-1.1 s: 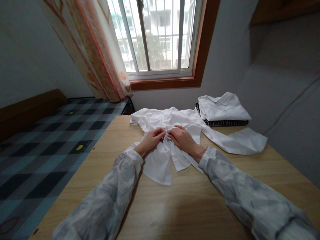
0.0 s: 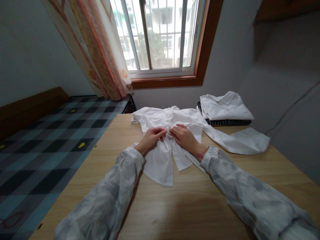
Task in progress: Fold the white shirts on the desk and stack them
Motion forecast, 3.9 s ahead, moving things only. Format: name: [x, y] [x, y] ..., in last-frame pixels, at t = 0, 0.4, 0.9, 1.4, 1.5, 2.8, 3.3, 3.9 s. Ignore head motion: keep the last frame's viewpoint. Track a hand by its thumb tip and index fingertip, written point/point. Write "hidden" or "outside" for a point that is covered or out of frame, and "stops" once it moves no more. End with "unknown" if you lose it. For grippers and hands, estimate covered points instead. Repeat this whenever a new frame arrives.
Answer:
left hand: [169, 132]/[167, 135] [169, 132]/[166, 137] [170, 133]/[166, 135] [171, 133]/[167, 134] [169, 132]/[167, 134] [160, 143]/[160, 140] [167, 149]/[161, 148] [168, 128]/[164, 132]
right hand: [169, 134]/[169, 136] [170, 135]/[169, 137] [169, 135]/[170, 139] [169, 135]/[171, 139] [169, 134]/[170, 139] [179, 128]/[179, 129] [173, 145]/[176, 142] [177, 131]/[179, 130]

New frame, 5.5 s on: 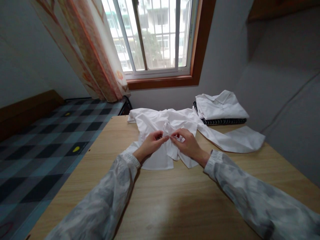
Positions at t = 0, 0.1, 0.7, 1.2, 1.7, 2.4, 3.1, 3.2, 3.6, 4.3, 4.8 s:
white long-sleeved button-up shirt: [167, 130] [167, 130] [167, 130] [167, 130] [167, 130] [167, 130] [168, 131] [168, 132] [168, 132] [175, 131] [160, 127]
left hand: [171, 137]/[168, 139] [171, 138]/[168, 141] [170, 137]/[166, 142] [170, 138]/[166, 143] [170, 138]/[166, 142] [170, 139]/[169, 138] [169, 135]/[164, 142] [167, 133]/[163, 141] [165, 131]/[162, 137] [175, 127]/[170, 133] [164, 146]/[163, 144]
right hand: [171, 137]/[172, 139] [170, 137]/[171, 139] [170, 138]/[172, 138] [170, 140]/[171, 142] [171, 141]/[170, 142] [171, 139]/[171, 142] [175, 133]/[173, 135] [178, 130]/[176, 131] [197, 127]/[198, 125] [187, 131]/[186, 130] [189, 128]/[183, 121]

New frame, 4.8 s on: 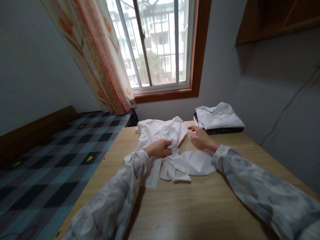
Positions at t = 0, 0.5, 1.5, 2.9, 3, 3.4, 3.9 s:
white long-sleeved button-up shirt: [166, 137] [158, 141] [159, 137] [156, 137] [156, 137] [159, 139] [160, 135]
left hand: [170, 153]/[169, 152] [150, 159]/[151, 159] [158, 153]/[159, 156] [176, 146]/[170, 152] [173, 149]/[171, 150] [169, 162]/[171, 157] [158, 137]/[159, 140]
right hand: [191, 137]/[186, 131] [182, 139]/[180, 141] [191, 140]/[189, 140] [187, 139]/[185, 136] [188, 140]/[186, 139] [194, 151]/[191, 145] [194, 143]/[186, 134]

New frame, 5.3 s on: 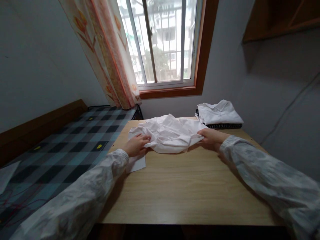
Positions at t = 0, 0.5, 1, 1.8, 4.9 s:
white long-sleeved button-up shirt: [167, 135] [171, 131] [167, 125] [165, 129] [167, 150]
right hand: [194, 146]/[198, 145] [201, 122]/[198, 122] [192, 103]/[194, 102] [192, 138]/[192, 140] [233, 133]/[234, 131]

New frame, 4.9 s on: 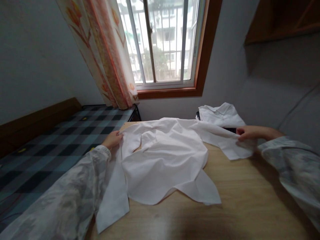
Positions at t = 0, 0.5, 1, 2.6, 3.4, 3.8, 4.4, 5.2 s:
white long-sleeved button-up shirt: [166, 157] [167, 158] [169, 163] stops
left hand: [125, 136]/[122, 137] [116, 125]/[115, 129] [125, 131]/[123, 129] [146, 130]/[140, 131] [151, 136]/[149, 129] [149, 139]/[146, 133] [157, 144]/[156, 135] [132, 137]/[127, 135]
right hand: [236, 139]/[237, 137] [227, 121]/[225, 122] [218, 118]/[223, 125] [202, 127]/[203, 129] [196, 131]/[195, 123] [225, 131]/[230, 122] [245, 113]/[249, 106] [229, 122]/[236, 116]

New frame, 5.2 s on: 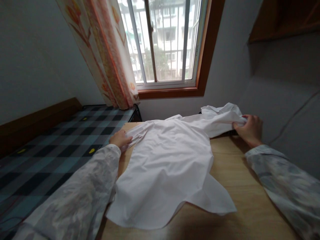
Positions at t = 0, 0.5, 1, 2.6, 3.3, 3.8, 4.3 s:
white long-sleeved button-up shirt: [171, 165] [174, 164] [175, 156] [183, 157] [184, 156] [185, 156] hidden
left hand: [133, 137]/[128, 135] [120, 123]/[118, 124] [145, 130]/[141, 128] [150, 149]/[144, 144] [144, 149]/[147, 143] [149, 169]/[153, 161] unknown

